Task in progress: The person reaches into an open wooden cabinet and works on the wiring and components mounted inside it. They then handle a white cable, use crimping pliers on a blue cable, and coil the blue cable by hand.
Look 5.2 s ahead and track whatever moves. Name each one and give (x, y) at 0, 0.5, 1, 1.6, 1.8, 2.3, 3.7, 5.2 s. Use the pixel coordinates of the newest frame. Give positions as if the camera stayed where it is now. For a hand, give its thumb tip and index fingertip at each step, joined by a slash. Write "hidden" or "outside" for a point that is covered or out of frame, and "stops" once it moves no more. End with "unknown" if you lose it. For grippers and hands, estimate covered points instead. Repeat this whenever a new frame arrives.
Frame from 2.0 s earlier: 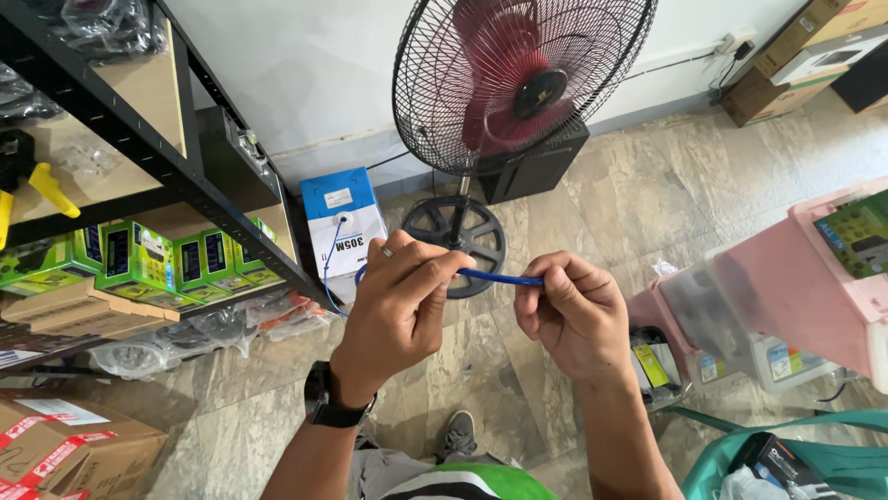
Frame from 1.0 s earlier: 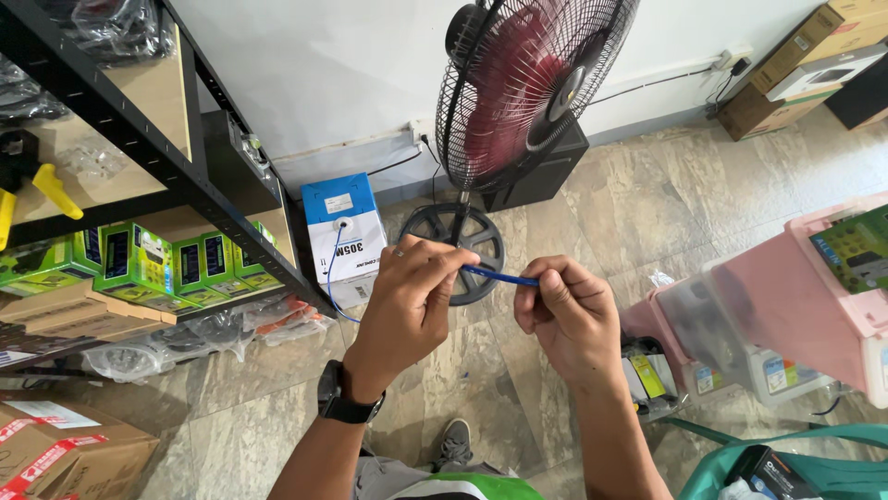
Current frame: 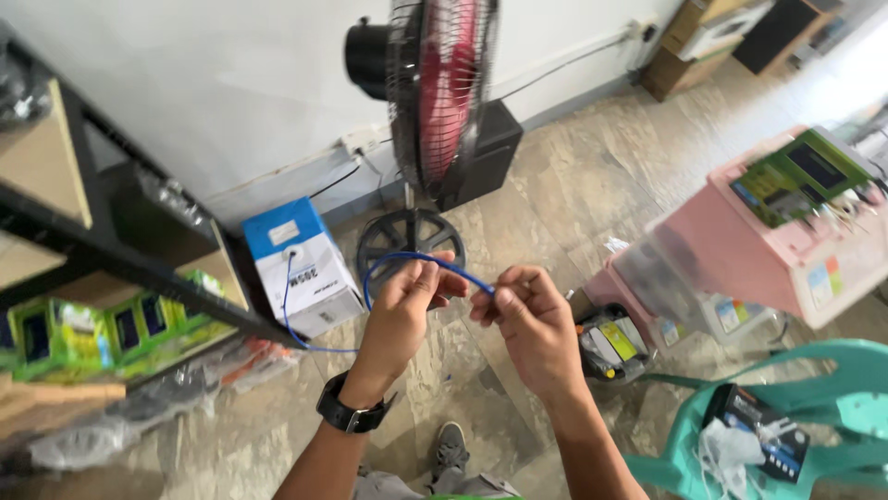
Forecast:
blue network cable: (437, 261) (523, 299) (566, 335) (494, 323) (547, 305) (517, 334) (538, 319) (518, 413)
left hand: (429, 264)/(452, 261) (506, 317)/(527, 329) (540, 340)/(543, 372) (525, 277)/(558, 261) (534, 326)/(567, 307) (494, 321)/(500, 328) (536, 254)/(512, 287) (466, 380)/(503, 422)
right hand: (505, 293)/(502, 281) (525, 330)/(540, 313) (545, 336)/(565, 310) (469, 375)/(465, 369) (506, 364)/(509, 349) (524, 349)/(541, 316) (490, 345)/(482, 336) (591, 453)/(603, 423)

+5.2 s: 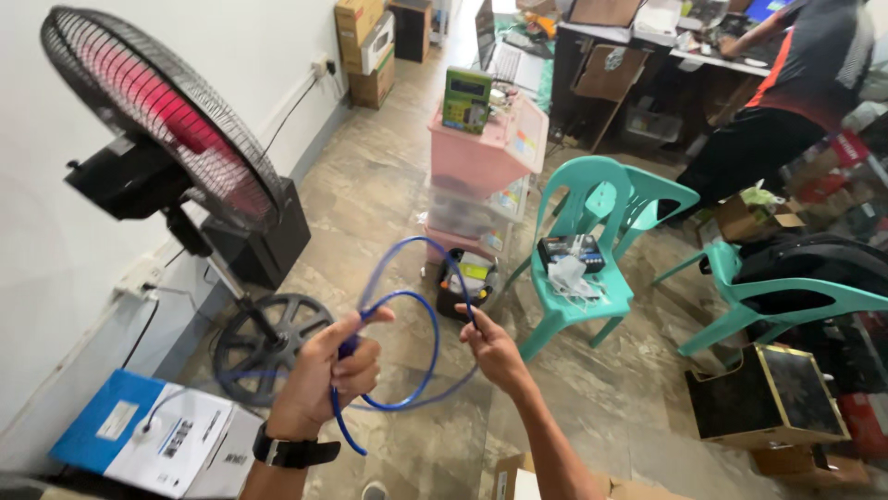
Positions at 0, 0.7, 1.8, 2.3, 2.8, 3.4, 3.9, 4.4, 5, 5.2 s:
blue network cable: (402, 333) (325, 343) (191, 338) (228, 383) (268, 384) (224, 369) (210, 324) (137, 329) (228, 340) (166, 380)
left hand: (344, 318)/(383, 323) (181, 307)/(240, 355) (155, 280)/(196, 273) (263, 358)/(262, 400) (247, 318)/(246, 353) (194, 315)/(179, 359) (35, 294)/(46, 339) outside (148, 324)/(173, 354) (213, 357)/(227, 377)
right hand: (468, 330)/(460, 308) (426, 353)/(425, 354) (306, 400)/(285, 392) (281, 378)/(254, 333) (293, 359)/(295, 351) (281, 339)/(244, 346) (209, 431)/(203, 428) (363, 254)/(354, 263) (337, 392)/(309, 389) (288, 412)/(257, 422)

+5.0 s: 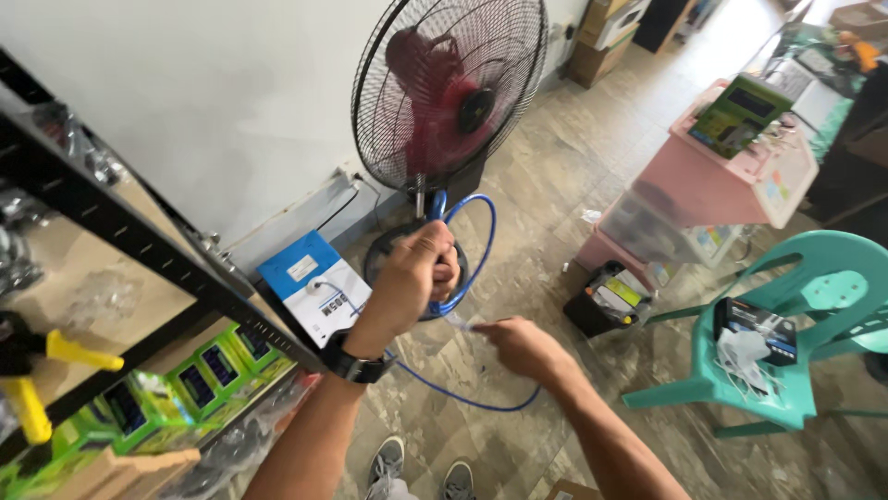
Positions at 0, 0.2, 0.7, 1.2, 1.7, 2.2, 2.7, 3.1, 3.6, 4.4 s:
blue network cable: (455, 261) (404, 271) (444, 340) (412, 333) (320, 275) (334, 271) (381, 328) (390, 333) (327, 332) (233, 258)
left hand: (441, 226)/(443, 259) (454, 273)/(451, 293) (429, 299)/(435, 339) (359, 306)/(362, 369) (228, 268)/(259, 309) (371, 247)/(370, 281) (338, 269)/(352, 319) (343, 278)/(355, 315) (204, 293)/(221, 345) (106, 248)/(151, 286)
right hand: (501, 348)/(477, 332) (474, 348)/(447, 341) (476, 276)/(477, 266) (374, 327)/(362, 321) (497, 196)/(485, 203) (439, 353)/(441, 347) (399, 337)/(378, 273) (401, 288)/(403, 283) (328, 329)/(307, 320) (383, 318)/(395, 319)

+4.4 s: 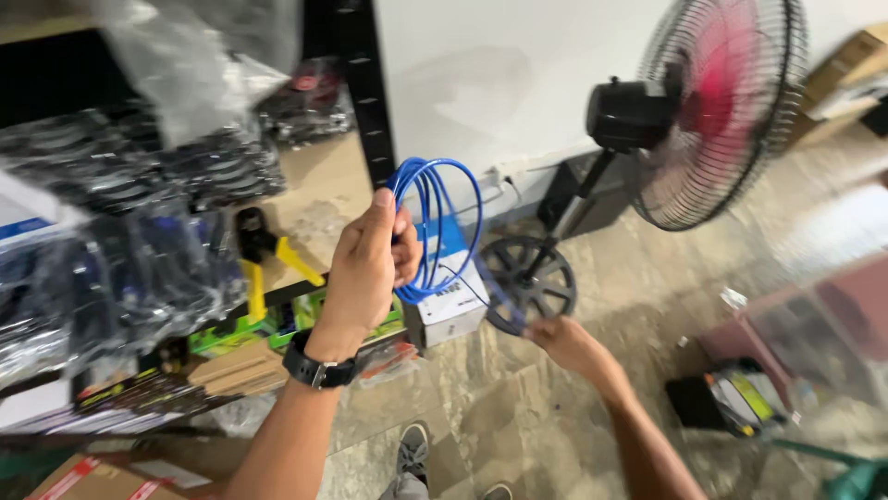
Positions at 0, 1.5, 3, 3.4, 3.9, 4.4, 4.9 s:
blue network cable: (433, 229) (448, 202) (455, 253) (464, 232) (530, 326) (511, 320) (442, 215)
left hand: (382, 196)/(396, 238) (428, 180)/(433, 231) (385, 239)/(390, 293) (495, 235)/(485, 270) (527, 266)/(523, 314) (459, 268)/(447, 316) (432, 198)/(438, 238)
right hand: (522, 329)/(531, 334) (512, 301)/(517, 310) (514, 267)/(504, 279) (522, 384)/(532, 383) (549, 282)/(570, 266) (478, 313)/(468, 293) (491, 313)/(494, 328)

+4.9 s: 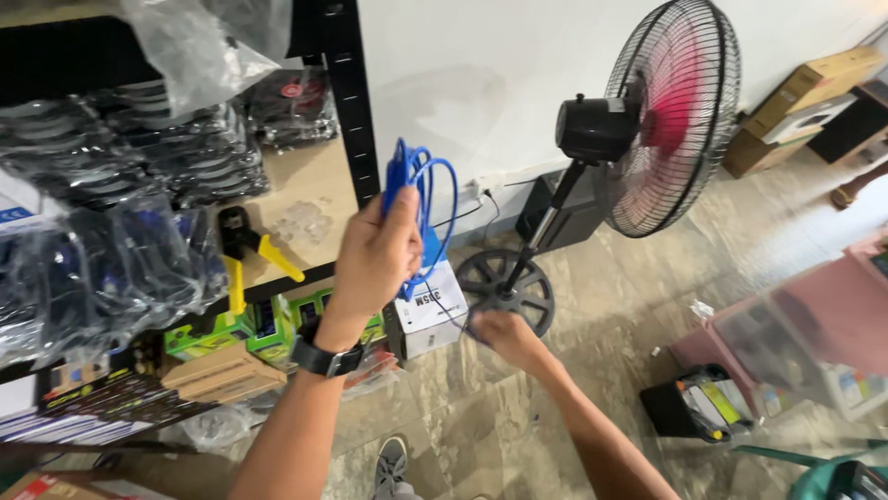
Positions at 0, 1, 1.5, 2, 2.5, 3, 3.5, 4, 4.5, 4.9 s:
blue network cable: (419, 215) (507, 323) (455, 277) (414, 256) (477, 327) (426, 283) (404, 237) (459, 332) (445, 319) (390, 233)
left hand: (408, 193)/(414, 232) (495, 302)/(487, 324) (439, 271)/(420, 307) (459, 274)/(441, 298) (451, 296)/(426, 325) (361, 265)/(353, 314) (427, 238)/(416, 292) (474, 316)/(467, 331) (392, 299)/(396, 316) (357, 239)/(364, 279)
right hand: (467, 315)/(470, 330) (516, 266)/(504, 275) (473, 278)/(463, 286) (452, 402)/(467, 396) (484, 261)/(492, 251) (411, 304)/(397, 298) (466, 372)/(470, 372) (489, 300)/(504, 283) (446, 304)/(433, 294) (426, 332)/(416, 326)

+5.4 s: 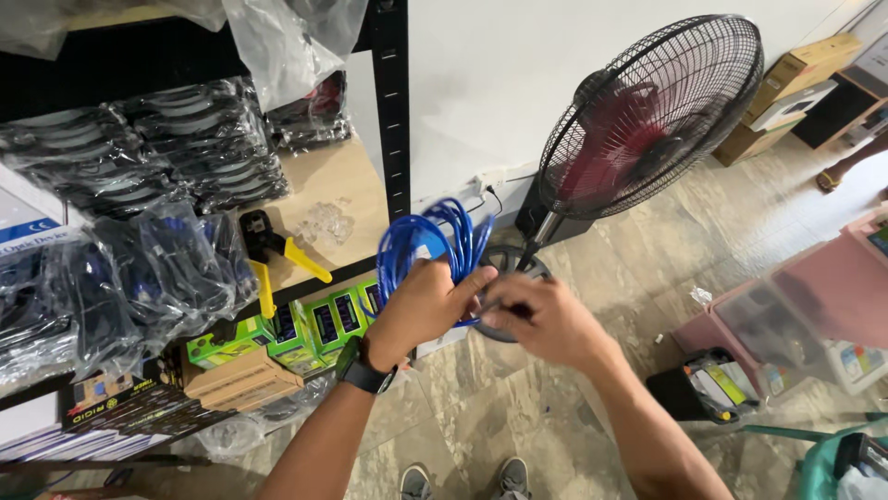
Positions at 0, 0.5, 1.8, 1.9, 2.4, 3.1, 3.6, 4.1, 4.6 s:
blue network cable: (433, 257) (460, 292) (499, 259) (509, 258) (562, 258) (494, 221) (504, 254) (524, 288) (517, 306)
left hand: (489, 273)/(462, 308) (498, 338)/(476, 319) (504, 263)/(495, 277) (515, 259)/(505, 276) (574, 251)/(556, 273) (541, 247)/(530, 264) (553, 304)/(513, 305) (553, 351)/(547, 340) (526, 350)/(505, 342)
right hand: (488, 319)/(491, 309) (490, 243)/(502, 247) (520, 339)/(514, 336) (526, 350)/(523, 349) (550, 376)/(541, 377) (515, 383)/(517, 383) (548, 353)/(548, 349) (552, 338)/(580, 315) (544, 359)/(546, 268)

